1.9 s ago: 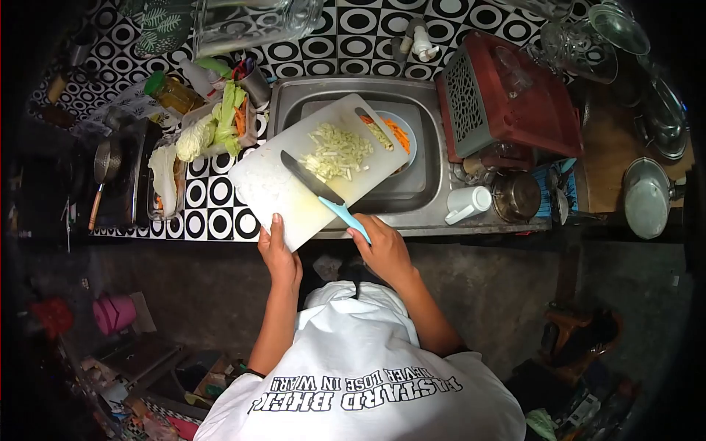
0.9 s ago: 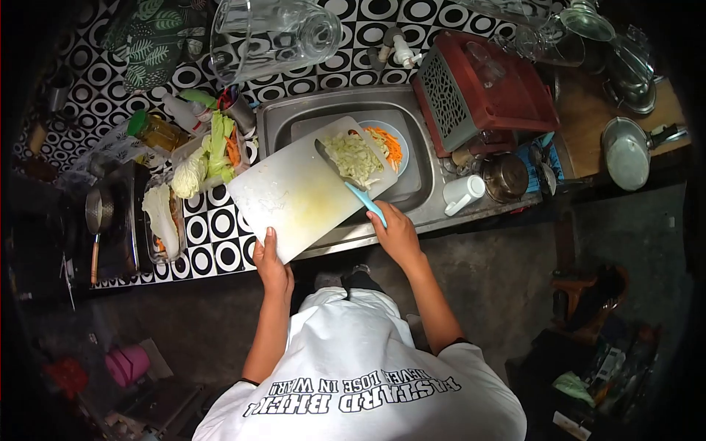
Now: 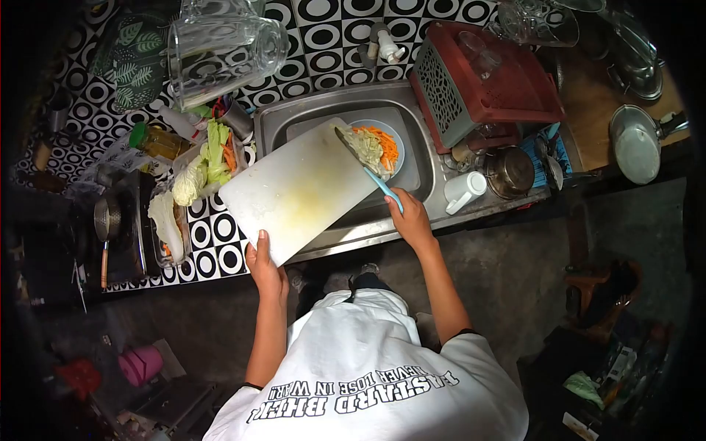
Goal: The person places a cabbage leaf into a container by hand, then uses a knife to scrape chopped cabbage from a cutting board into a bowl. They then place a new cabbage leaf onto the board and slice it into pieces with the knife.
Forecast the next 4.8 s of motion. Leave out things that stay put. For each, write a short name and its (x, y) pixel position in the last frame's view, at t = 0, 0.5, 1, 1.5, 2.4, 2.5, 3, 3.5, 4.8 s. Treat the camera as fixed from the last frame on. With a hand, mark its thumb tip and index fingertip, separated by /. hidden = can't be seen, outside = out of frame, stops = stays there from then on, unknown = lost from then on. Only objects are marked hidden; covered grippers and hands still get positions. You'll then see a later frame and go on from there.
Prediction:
white plastic cutting board: (300, 191) (305, 192) (299, 189) (292, 187) (295, 183) (298, 182) (302, 183) (306, 177) (243, 217)
knife with light blue handle: (367, 170) (379, 163) (340, 164) (307, 178) (369, 188) (376, 184) (379, 172) (379, 164) (367, 177)
left hand: (263, 232)/(264, 223) (268, 235)/(269, 226) (262, 231)/(266, 224) (255, 223)/(265, 220) (246, 215)/(250, 208) (245, 214)/(248, 208) (247, 218)/(250, 212) (249, 213)/(253, 206) (203, 278)/(207, 266)
right hand: (389, 198)/(391, 192) (401, 188)/(397, 190) (356, 195)/(359, 192) (330, 210)/(336, 205) (401, 217)/(401, 207) (408, 210)/(407, 201) (413, 198)/(409, 190) (408, 193)/(406, 188) (395, 203)/(393, 203)

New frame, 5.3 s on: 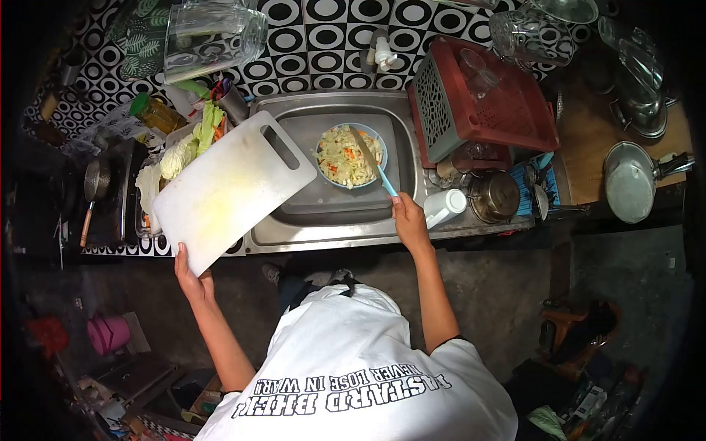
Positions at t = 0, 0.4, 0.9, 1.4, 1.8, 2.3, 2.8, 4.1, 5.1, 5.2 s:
white plastic cutting board: (232, 193) (223, 191) (223, 182) (223, 185) (232, 185) (215, 186) (219, 190) (228, 183) (228, 195) (229, 196)
knife with light blue handle: (375, 164) (329, 175) (367, 171) (361, 152) (362, 164) (334, 176) (347, 179) (371, 160) (357, 170) (356, 169)
left hand: (180, 244)/(186, 234) (175, 244)/(181, 234) (169, 231)/(176, 222) (171, 234)/(177, 226) (179, 234)/(187, 225) (167, 239)/(172, 229) (170, 243)/(176, 233) (177, 236)/(184, 226) (181, 248)/(188, 239) (182, 249)/(188, 239)
right hand: (395, 198)/(392, 199) (344, 206)/(346, 207) (380, 199)/(376, 202) (376, 184)/(382, 166) (382, 196)/(383, 176) (353, 206)/(351, 198) (373, 205)/(371, 196) (388, 194)/(387, 170) (383, 203)/(377, 181) (383, 203)/(376, 181)

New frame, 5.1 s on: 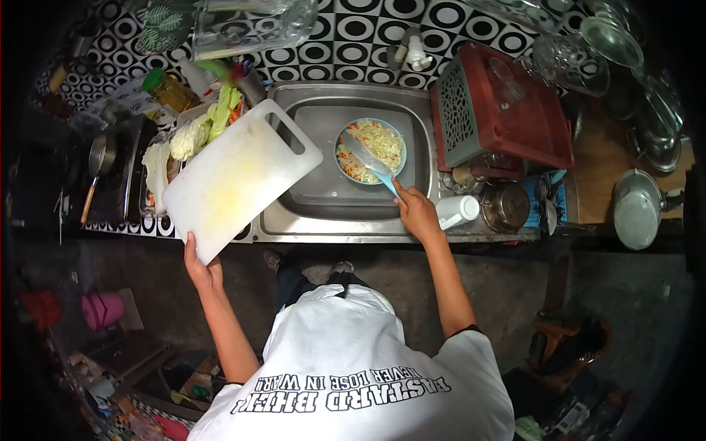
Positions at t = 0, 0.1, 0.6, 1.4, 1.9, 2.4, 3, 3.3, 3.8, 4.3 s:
white plastic cutting board: (239, 180) (240, 181) (254, 209) (242, 201) (213, 190) (215, 191) (223, 187) stops
knife with light blue handle: (375, 166) (374, 166) (337, 181) (290, 181) (275, 180) (269, 187) (273, 201) (254, 197) (199, 195) (194, 186)
left hand: (188, 233)/(195, 223) (189, 234)/(195, 223) (188, 236)/(204, 229) (192, 208)/(190, 207) (202, 238)/(196, 209) (231, 225)/(238, 206) (238, 223)/(246, 204) (240, 225)/(244, 204) (159, 207)/(152, 200) (166, 194)/(166, 187)
right hand: (399, 202)/(394, 180) (398, 203)/(394, 181) (331, 208)/(332, 205) (281, 216)/(287, 207) (265, 212)/(273, 201) (267, 220)/(272, 208) (275, 228)/(276, 218) (264, 224)/(266, 210) (211, 222)/(211, 208) (199, 215)/(202, 197)

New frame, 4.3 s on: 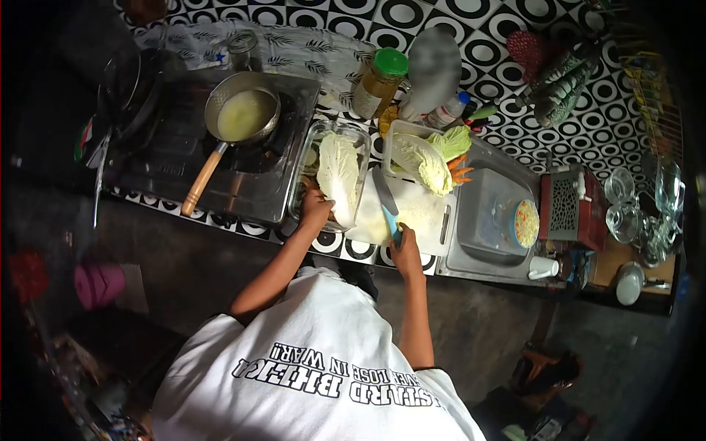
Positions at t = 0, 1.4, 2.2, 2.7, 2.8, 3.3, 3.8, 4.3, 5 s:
knife with light blue handle: (388, 207) (386, 211) (427, 246) (461, 264) (459, 261) (539, 225) (494, 238) (468, 269) (454, 251)
large pale napa cabbage leaf: (339, 176) (339, 181) (391, 204) (429, 226) (439, 232) (461, 233) (440, 238) (412, 234) (410, 223)
left hand: (334, 201)/(327, 191) (339, 200)/(334, 188) (392, 228)/(389, 215) (435, 244)/(428, 228) (438, 245)/(434, 230) (428, 246)/(410, 228) (432, 248)/(436, 215) (425, 232)/(420, 225) (433, 236)/(443, 220)
right hand: (392, 241)/(401, 224) (386, 248)/(399, 224) (428, 281)/(434, 270) (451, 298)/(458, 281) (451, 289)/(457, 276) (503, 251)/(500, 243) (479, 246)/(471, 249) (449, 269)/(446, 262) (446, 269)/(448, 260)

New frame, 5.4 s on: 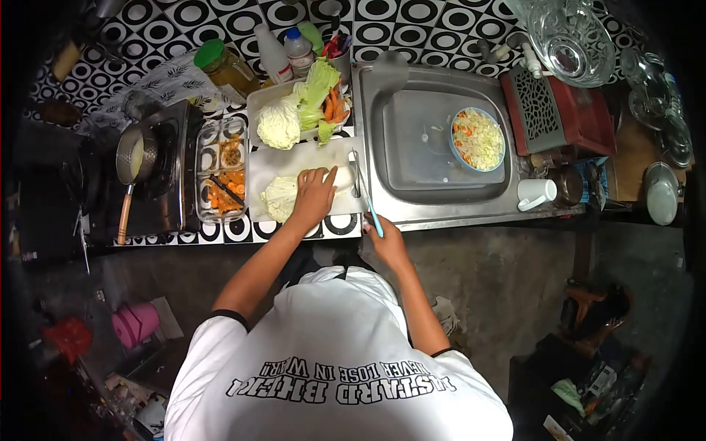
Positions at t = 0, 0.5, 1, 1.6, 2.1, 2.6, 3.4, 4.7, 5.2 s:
knife with light blue handle: (368, 198) (382, 196) (374, 202) (364, 196) (344, 189) (335, 190) stops
large pale napa cabbage leaf: (302, 192) (317, 205) (307, 187) (294, 182) (293, 185) (291, 185) stops
left hand: (333, 188)/(335, 168) (336, 197)/(330, 191) (321, 166)/(314, 159) (324, 178)/(329, 164) (335, 192)/(331, 169) (332, 197)/(327, 170) stops
right hand: (368, 226)/(369, 214) (378, 222)/(377, 210) (370, 225)/(371, 213) (367, 225)/(370, 215) (352, 226)/(358, 204) (340, 224)/(343, 199) (334, 238)/(338, 202) (343, 243)/(343, 205) (342, 241)/(344, 203)

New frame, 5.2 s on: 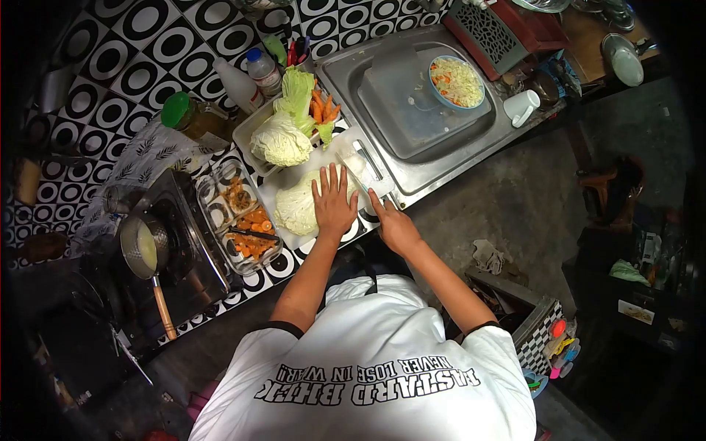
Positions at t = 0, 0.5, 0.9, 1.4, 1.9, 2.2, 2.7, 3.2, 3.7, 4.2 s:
knife with light blue handle: (362, 186) (363, 187) (364, 185) (361, 183) (402, 158) (392, 153) (380, 156) (351, 167) (345, 189) (320, 170)
white cabbage stem piece: (354, 162) (354, 162) (354, 162) (354, 162) (354, 162) (357, 150) (340, 176) (280, 234) (248, 228) (248, 231)
left hand: (356, 191)/(343, 167) (355, 188)/(340, 165) (356, 188)/(340, 165) (353, 189)/(338, 166) (363, 170)/(342, 148) (365, 161)/(349, 142) (348, 183)/(341, 171) (284, 240)/(270, 231) (247, 234)/(235, 220) (245, 239)/(225, 227)
right hand: (387, 225)/(374, 190) (388, 224)/(374, 192) (390, 222)/(374, 188) (385, 214)/(373, 185) (428, 180)/(420, 167) (421, 169)/(413, 160) (398, 179)/(404, 176) (366, 182)/(365, 174) (379, 191)/(360, 174) (339, 186)/(351, 171)

